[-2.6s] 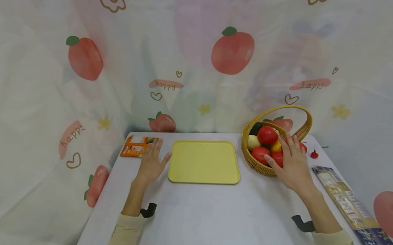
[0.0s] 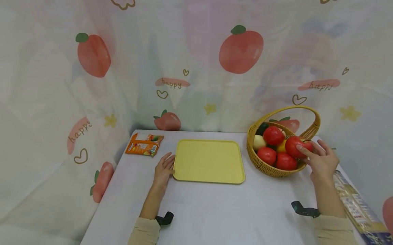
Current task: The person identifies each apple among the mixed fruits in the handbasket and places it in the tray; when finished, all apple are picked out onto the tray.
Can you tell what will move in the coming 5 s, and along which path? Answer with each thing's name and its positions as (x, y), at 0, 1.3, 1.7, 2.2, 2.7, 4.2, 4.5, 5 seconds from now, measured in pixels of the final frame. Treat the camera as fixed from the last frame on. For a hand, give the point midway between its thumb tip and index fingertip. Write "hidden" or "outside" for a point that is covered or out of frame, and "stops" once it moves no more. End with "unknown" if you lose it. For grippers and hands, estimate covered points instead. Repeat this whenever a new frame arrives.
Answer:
red apple: (297, 147) (296, 140) (290, 139) (275, 136) (249, 133) (206, 134) (200, 135) (192, 137)
right hand: (316, 141) (315, 135) (309, 134) (292, 132) (265, 128) (218, 128) (211, 129) (202, 131)

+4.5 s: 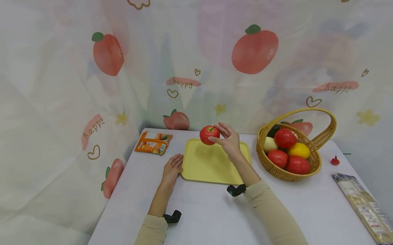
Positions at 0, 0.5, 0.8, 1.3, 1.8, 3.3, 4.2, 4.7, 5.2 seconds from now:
red apple: (209, 135) (201, 137) (198, 138) (195, 142) stops
right hand: (221, 129) (212, 131) (208, 132) (205, 136) (206, 138) (252, 125) (300, 126) (309, 129) (307, 131)

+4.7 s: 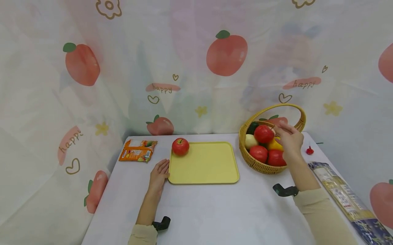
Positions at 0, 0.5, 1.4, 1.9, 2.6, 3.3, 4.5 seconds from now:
red apple: (264, 134) (264, 134) (263, 134) (264, 134) (266, 132) (268, 131) (252, 134)
right hand: (283, 123) (282, 125) (275, 128) (275, 128) (279, 125) (282, 125) (266, 127)

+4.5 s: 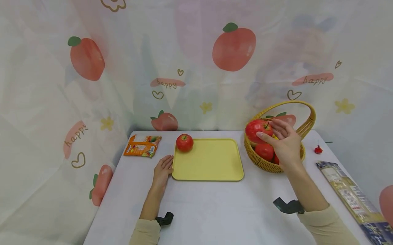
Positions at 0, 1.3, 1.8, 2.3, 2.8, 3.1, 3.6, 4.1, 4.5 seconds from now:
red apple: (259, 131) (223, 133) (218, 132) (213, 133) (209, 136) (208, 138) (205, 139) stops
right hand: (273, 125) (236, 126) (230, 126) (223, 127) (218, 130) (217, 131) (214, 133) stops

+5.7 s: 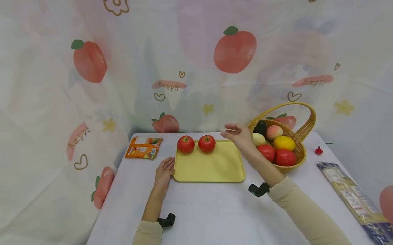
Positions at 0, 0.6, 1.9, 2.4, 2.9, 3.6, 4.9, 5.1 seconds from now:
red apple: (285, 158) (285, 158) (285, 158) (285, 158) (285, 158) (285, 157) (286, 147) (284, 146)
right hand: (231, 130) (249, 132) (289, 140) (292, 144) (287, 148) (285, 151) (296, 140) (294, 139)

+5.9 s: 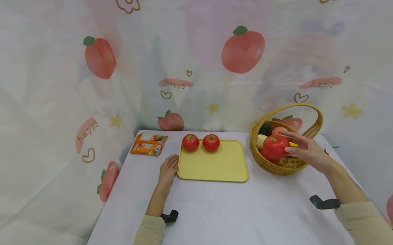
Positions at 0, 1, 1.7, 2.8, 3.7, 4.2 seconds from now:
red apple: (276, 147) (243, 142) (225, 146) (200, 150) (190, 156) (189, 157)
right hand: (288, 141) (255, 136) (234, 139) (211, 145) (200, 151) (201, 152)

